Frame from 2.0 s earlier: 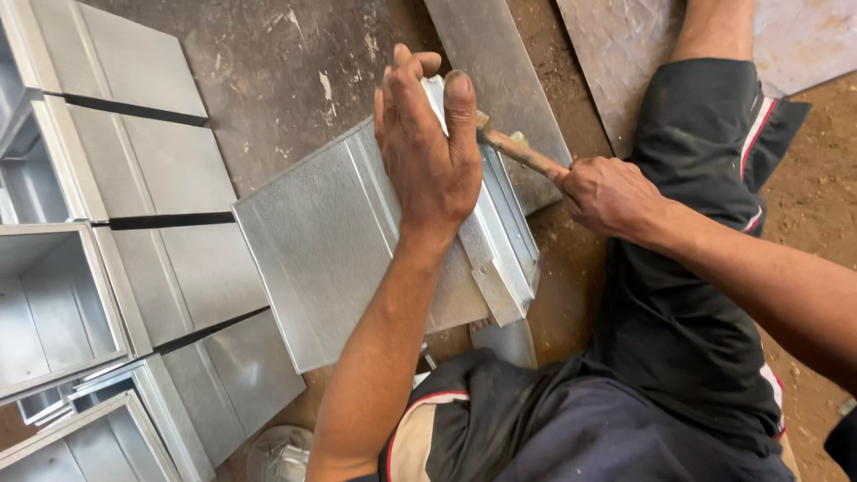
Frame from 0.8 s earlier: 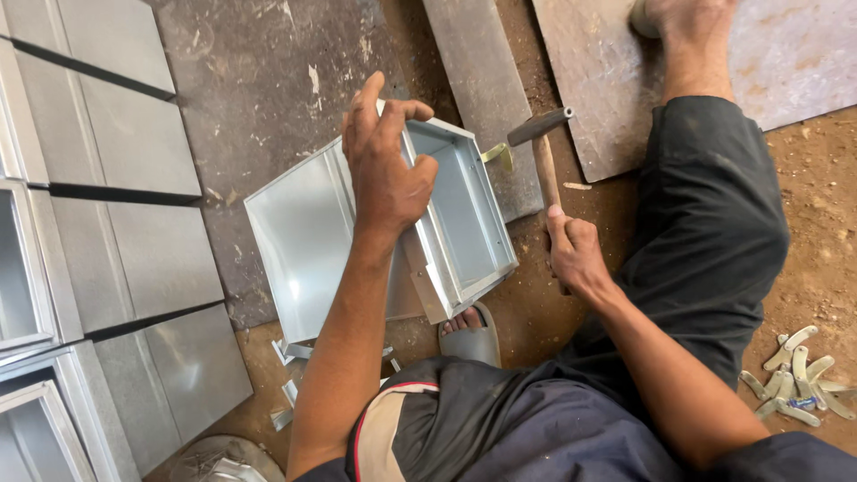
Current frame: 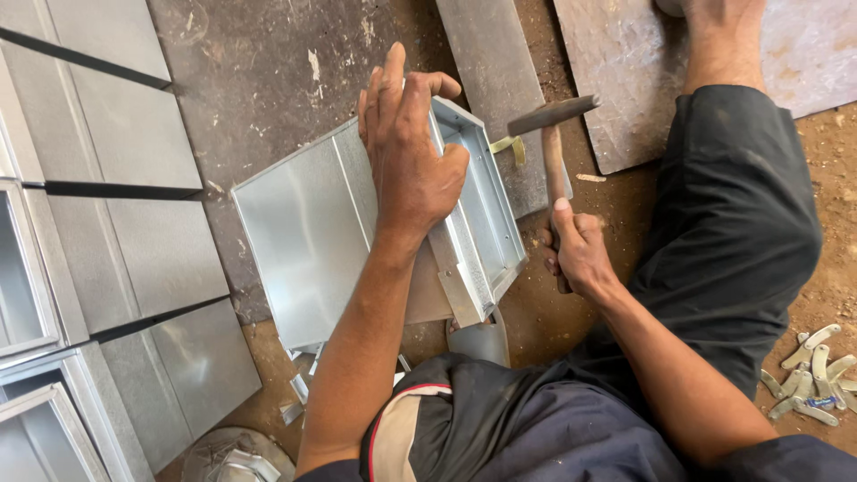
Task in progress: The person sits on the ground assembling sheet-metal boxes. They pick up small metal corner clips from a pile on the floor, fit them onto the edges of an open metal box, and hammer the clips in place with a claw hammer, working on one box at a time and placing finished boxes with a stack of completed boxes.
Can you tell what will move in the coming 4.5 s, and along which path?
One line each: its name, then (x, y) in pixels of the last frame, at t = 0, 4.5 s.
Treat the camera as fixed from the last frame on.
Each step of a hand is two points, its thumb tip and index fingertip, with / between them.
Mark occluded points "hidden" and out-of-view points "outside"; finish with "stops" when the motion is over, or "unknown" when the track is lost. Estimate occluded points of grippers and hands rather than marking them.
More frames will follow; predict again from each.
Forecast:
wooden-handled hammer: (553, 158) (513, 292)
open sheet-metal box: (40, 442) outside
left hand: (440, 148)/(450, 89) outside
right hand: (562, 202)/(552, 241) (529, 257)/(531, 250)

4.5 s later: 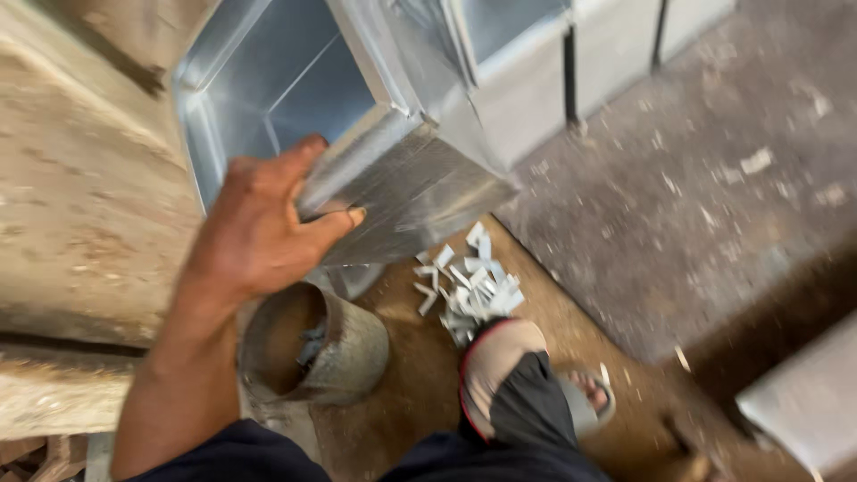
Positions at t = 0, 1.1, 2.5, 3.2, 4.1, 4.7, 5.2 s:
wooden-handled hammer: (690, 458) (690, 458) (690, 458) (690, 458) (690, 458) outside (761, 475)
open sheet-metal box: (335, 134) (704, 234) (704, 234) (736, 205) (735, 226) (723, 242) (734, 249)
L-shaped metal corner clip: hidden (504, 240) (687, 407) (753, 387) (795, 361) (824, 331) (840, 325)
left hand: (355, 207)/(340, 157) (517, 247)/(513, 238) (660, 375)/(658, 384) (697, 292)/(710, 261) (751, 351)/outside (780, 339)/outside (792, 335)/outside
right hand: (722, 466)/(729, 466) outside (731, 436)/(688, 437) (761, 396)/(770, 384) (799, 379)/(814, 358) (662, 470)/outside (703, 471)/outside

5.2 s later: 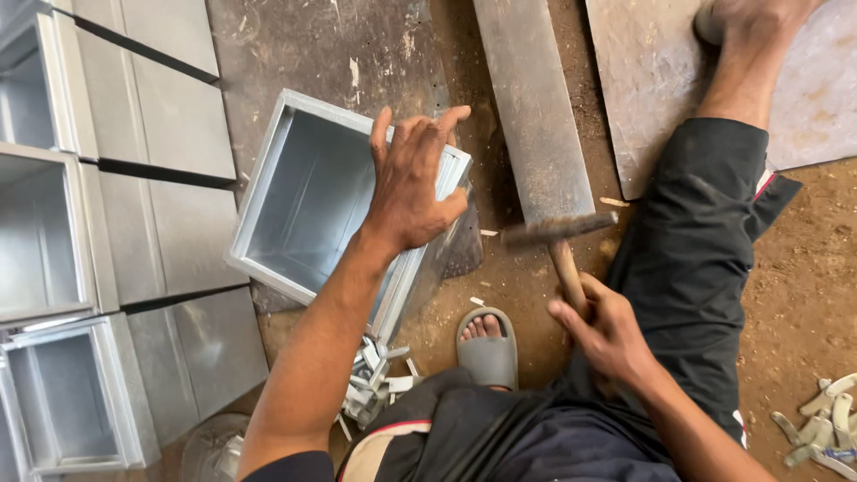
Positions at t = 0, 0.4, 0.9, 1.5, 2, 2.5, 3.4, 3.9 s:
wooden-handled hammer: (565, 268) (545, 202) (522, 194) (554, 167) (534, 173) (554, 242) (559, 328) (559, 328)
open sheet-metal box: (348, 214) (350, 212) (349, 216) (346, 217) (348, 217) (346, 217) (363, 225) (420, 232)
left hand: (459, 192)/(464, 108) (456, 198)/(460, 107) (454, 185)/(456, 99) (452, 185)/(459, 99) (452, 183)/(452, 100) (451, 182)/(454, 103) (499, 203)/(499, 112) (403, 150)/(399, 79)
right hand: (552, 301)/(566, 312) (545, 223)/(524, 263) (537, 206)/(524, 250) (556, 173)/(549, 221) (541, 172)/(543, 221) (552, 255)/(568, 289) (490, 174)/(520, 169) (536, 244)/(564, 246)

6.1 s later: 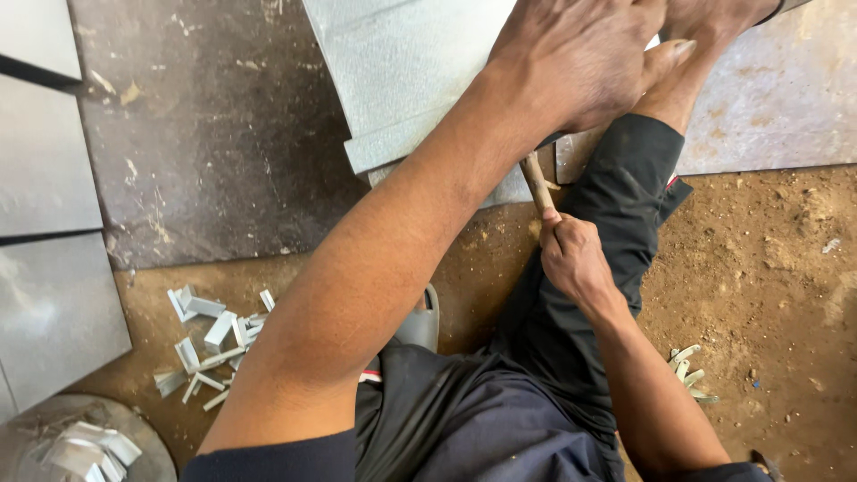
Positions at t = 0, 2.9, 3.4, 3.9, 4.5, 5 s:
wooden-handled hammer: (537, 185) (561, 192) (535, 199) (474, 269) stops
open sheet-metal box: (422, 74) (418, 94) (417, 78) (432, 34) (436, 53) (517, 50)
left hand: (675, 53)/(637, 22) (657, 53)/(641, 33) (673, 45)/(646, 13) (652, 55)/(619, 17) (406, 247)/(380, 218) (438, 156)/(421, 97)
right hand: (546, 214)/(552, 246) (553, 216)/(550, 241) (544, 237)/(540, 268) (545, 185)/(581, 145) (573, 120)/(572, 108) (621, 119)/(627, 86)

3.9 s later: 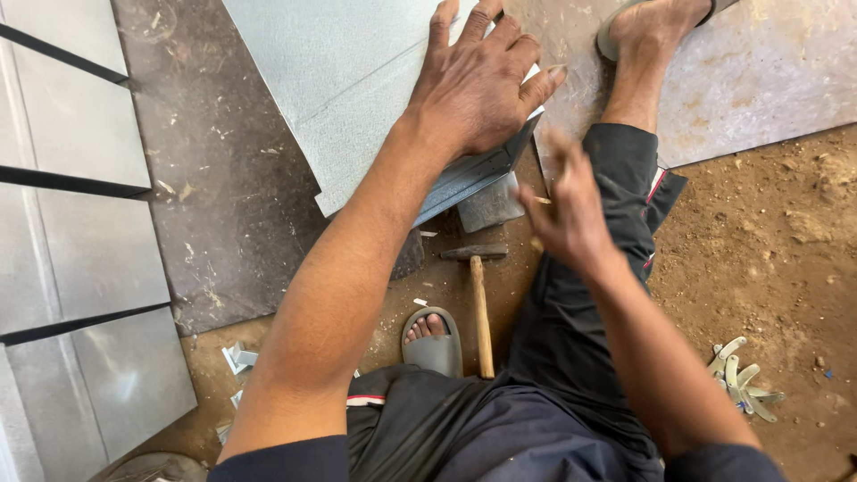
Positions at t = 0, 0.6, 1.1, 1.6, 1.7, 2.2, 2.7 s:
wooden-handled hammer: (478, 288) (478, 288) (478, 288) (478, 288) (478, 288) (462, 284) (475, 258)
open sheet-metal box: (382, 100) (390, 113) (457, 96) (547, 78) (567, 75) (569, 79) hidden
left hand: (558, 74)/(531, 52) (406, 277)/(382, 256) (410, 192)/(377, 149) unknown
right hand: (520, 200)/(543, 159) (520, 140)/(516, 131) (573, 129)/(570, 101) (560, 185)/(554, 199) (509, 259)/(522, 265) (475, 313)/(501, 330) (470, 272)/(492, 292)

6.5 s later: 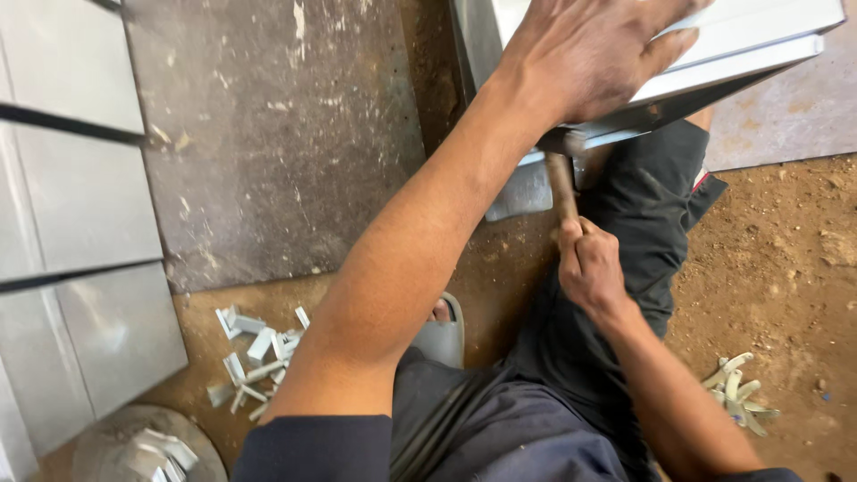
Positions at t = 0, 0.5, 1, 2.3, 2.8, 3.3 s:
wooden-handled hammer: (562, 185) (554, 177) (553, 184) (512, 262) stops
open sheet-metal box: (636, 60) (634, 65) (635, 75) outside (274, 115) (261, 107)
left hand: (691, 26)/(686, 8) (684, 33)/(677, 23) (684, 33)/(675, 23) (499, 111)/outside (228, 181)/(178, 159) (275, 208)/(224, 190)
right hand: (565, 218)/(560, 236) (566, 216)/(563, 240) (561, 221)/(565, 247) (502, 293)/(521, 304) stops

